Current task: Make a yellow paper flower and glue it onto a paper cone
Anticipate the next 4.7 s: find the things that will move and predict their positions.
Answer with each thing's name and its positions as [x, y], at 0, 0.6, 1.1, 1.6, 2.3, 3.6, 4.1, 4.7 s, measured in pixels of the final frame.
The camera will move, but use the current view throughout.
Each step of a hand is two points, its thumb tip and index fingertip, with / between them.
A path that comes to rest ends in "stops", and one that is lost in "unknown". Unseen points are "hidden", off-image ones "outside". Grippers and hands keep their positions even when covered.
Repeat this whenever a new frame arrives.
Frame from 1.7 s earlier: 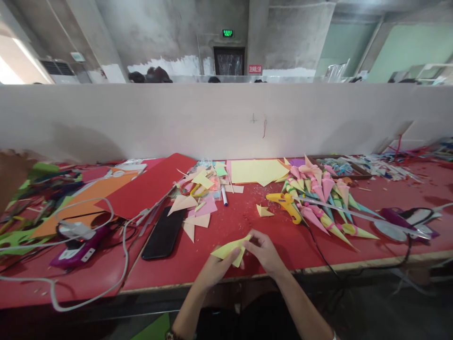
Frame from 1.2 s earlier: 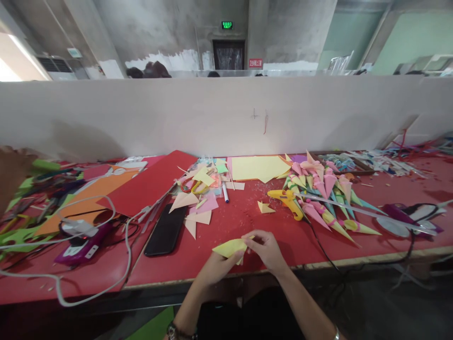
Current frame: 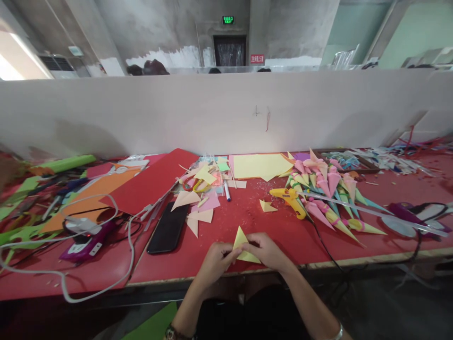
left hand: [241, 248]/[232, 266] [236, 241]/[228, 261] [239, 241]/[235, 256] [234, 243]/[240, 237] [237, 250]/[245, 246] [230, 241]/[240, 239] [225, 244]/[239, 236] [241, 266]/[242, 253]
right hand: [241, 244]/[243, 254] [245, 237]/[253, 250] [248, 237]/[256, 252] [248, 249]/[243, 242] [249, 252]/[243, 248] [249, 246]/[238, 238] [246, 279]/[240, 242] [250, 272]/[239, 253]

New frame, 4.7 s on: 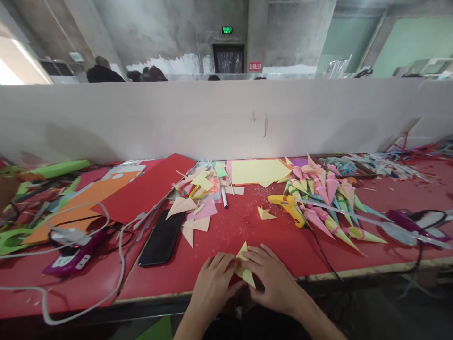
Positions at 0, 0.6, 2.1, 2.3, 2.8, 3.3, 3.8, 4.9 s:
folded yellow paper triangle: [245, 264] [243, 253] [240, 255] [240, 254] [243, 253] [240, 256] [240, 256] [234, 252]
folded yellow paper triangle: [265, 214] [265, 214] [265, 214] [265, 214] [265, 214] [265, 214] [261, 210] [246, 206]
left hand: [239, 279]/[240, 264] [235, 258]/[231, 267] [230, 256]/[231, 256] [229, 258]/[232, 255] [230, 257]/[233, 253] [229, 257]/[231, 250] [227, 257]/[232, 250] [231, 265]/[236, 249]
right hand: [248, 287]/[237, 265] [243, 258]/[247, 265] [237, 268]/[240, 242] [233, 265]/[241, 237] [247, 295]/[239, 259] [256, 299]/[247, 271] [259, 223]/[255, 213] [259, 251]/[250, 235]

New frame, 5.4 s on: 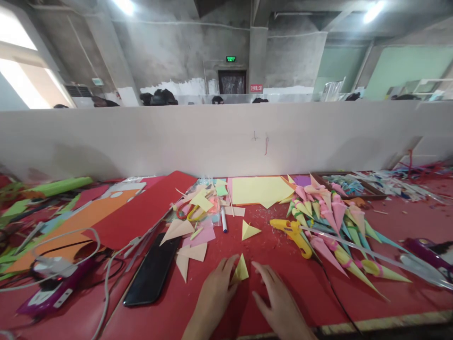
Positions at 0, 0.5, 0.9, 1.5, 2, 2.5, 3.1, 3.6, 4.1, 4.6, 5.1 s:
folded yellow paper triangle: [241, 269] [239, 264] [239, 264] [239, 264] [239, 264] [240, 261] [236, 257] [237, 255] [234, 253] [234, 255] [227, 247]
folded yellow paper triangle: [249, 230] [249, 230] [249, 230] [249, 230] [249, 230] [249, 230] [249, 230] [249, 230] [249, 230] [249, 230] [246, 242]
thin pale pink stick: [231, 202] [231, 202] [231, 202] [231, 202] [231, 202] [231, 202] [232, 200] [232, 206] [226, 237] [245, 242] [248, 252]
left hand: [234, 280]/[239, 258] [233, 279]/[236, 281] [223, 270]/[226, 274] [220, 226]/[223, 224] [231, 240]/[232, 226] [235, 272]/[240, 257] [232, 266]/[234, 258] [231, 263]/[233, 267] [229, 261]/[230, 266] [232, 260]/[231, 265] [226, 257]/[225, 246]
right hand: [261, 292]/[253, 265] [258, 290]/[247, 269] [256, 289]/[245, 273] [257, 287]/[246, 276] [258, 285]/[247, 278] [256, 239]/[252, 242] [232, 209]/[236, 206] [242, 210]/[244, 211] [244, 231]/[245, 231] [247, 235]/[246, 242] [250, 245]/[250, 239]

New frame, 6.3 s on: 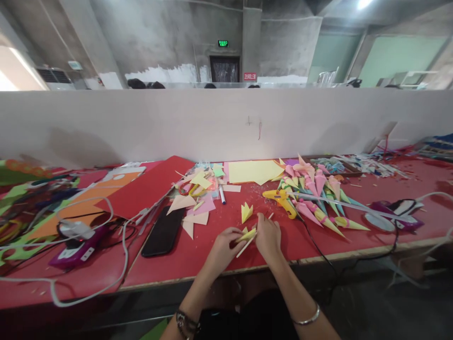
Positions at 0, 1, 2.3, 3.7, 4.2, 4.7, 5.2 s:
folded yellow paper triangle: [247, 235] [245, 229] [229, 223] [241, 226] [239, 227] stops
thin pale pink stick: [254, 236] [256, 227] [248, 227] [258, 226] stops
left hand: [246, 239]/[248, 242] [237, 236]/[237, 238] [225, 233]/[223, 236] [238, 228]/[235, 238] [237, 227]/[236, 240] [238, 226]/[232, 241] [240, 229]/[231, 241]
right hand: [258, 225]/[258, 219] [256, 227]/[253, 222] [242, 228]/[241, 227] [242, 229]/[242, 232] [240, 233]/[243, 236] stops

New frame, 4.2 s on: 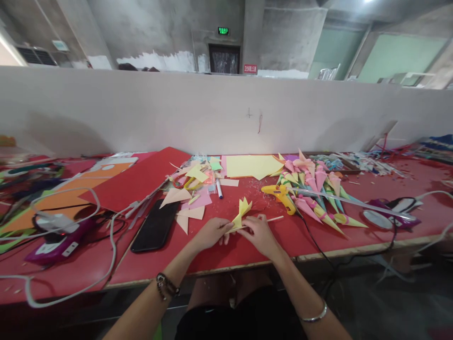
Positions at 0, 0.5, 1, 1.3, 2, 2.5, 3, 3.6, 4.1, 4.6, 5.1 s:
thin pale pink stick: [256, 224] [255, 225] [257, 224] [256, 226] [254, 230] [260, 224] [265, 222] [264, 227] [264, 224] [262, 224] [257, 226]
left hand: [234, 224]/[233, 237] [235, 223]/[228, 238] [237, 226]/[228, 238] [233, 228]/[228, 240] [229, 238]/[225, 241] [237, 236]/[237, 248] [237, 234]/[236, 250] [232, 233]/[222, 252] [234, 226]/[227, 237] [231, 217]/[219, 241] [232, 228]/[219, 234]

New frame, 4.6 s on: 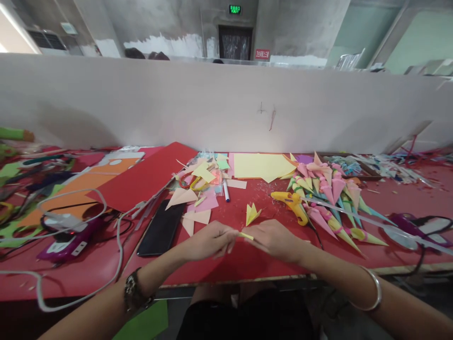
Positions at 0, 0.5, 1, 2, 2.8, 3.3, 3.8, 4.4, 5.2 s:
folded yellow paper triangle: [247, 236] [246, 236] [238, 244] [245, 237] [224, 208] stops
folded yellow paper triangle: [252, 213] [252, 213] [252, 213] [252, 213] [254, 213] [249, 225] [246, 226] [246, 221] [252, 225]
thin pale pink stick: [274, 239] [268, 241] [274, 234] [276, 234] [286, 242] [281, 228] [266, 227] [273, 226] [273, 231]
left hand: [241, 231]/[228, 256] [242, 242]/[227, 244] [232, 232]/[229, 258] [240, 234]/[224, 251] [256, 220]/[252, 207] [246, 225]/[241, 235] [247, 232]/[248, 223] [241, 223]/[238, 239] [248, 228]/[251, 241]
right hand: [246, 239]/[243, 238] [243, 241]/[245, 252] [246, 244]/[245, 243] [248, 240]/[246, 230] [268, 238]/[270, 247] [267, 227]/[261, 216] [251, 228]/[249, 229] [254, 227]/[252, 221] [250, 230]/[250, 238]

